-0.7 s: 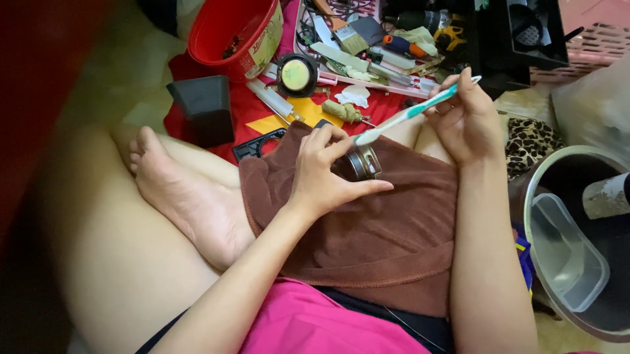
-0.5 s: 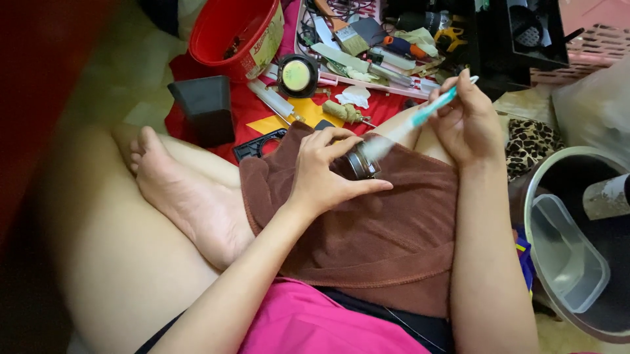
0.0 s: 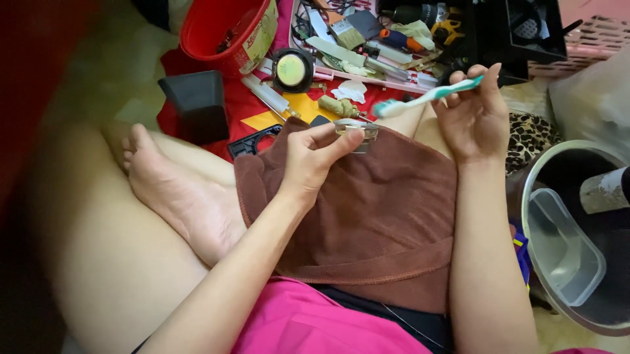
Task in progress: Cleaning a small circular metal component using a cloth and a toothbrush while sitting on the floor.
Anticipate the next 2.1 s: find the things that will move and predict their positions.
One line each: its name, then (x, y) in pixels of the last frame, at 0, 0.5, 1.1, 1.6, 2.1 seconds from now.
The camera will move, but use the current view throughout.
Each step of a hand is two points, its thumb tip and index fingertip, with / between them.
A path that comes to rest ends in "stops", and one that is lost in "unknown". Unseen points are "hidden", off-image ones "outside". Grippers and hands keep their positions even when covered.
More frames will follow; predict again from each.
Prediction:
teal and white toothbrush: (428, 96) (424, 107) (425, 110) (416, 88) (419, 100)
left hand: (358, 135)/(362, 132) (342, 128)/(355, 143) (338, 125)/(354, 127) (381, 164)/(353, 98) (382, 166)/(353, 107)
right hand: (501, 69)/(478, 75) (500, 76)/(474, 78) (488, 72)/(462, 82) (481, 74)/(463, 83) (476, 75)/(462, 88)

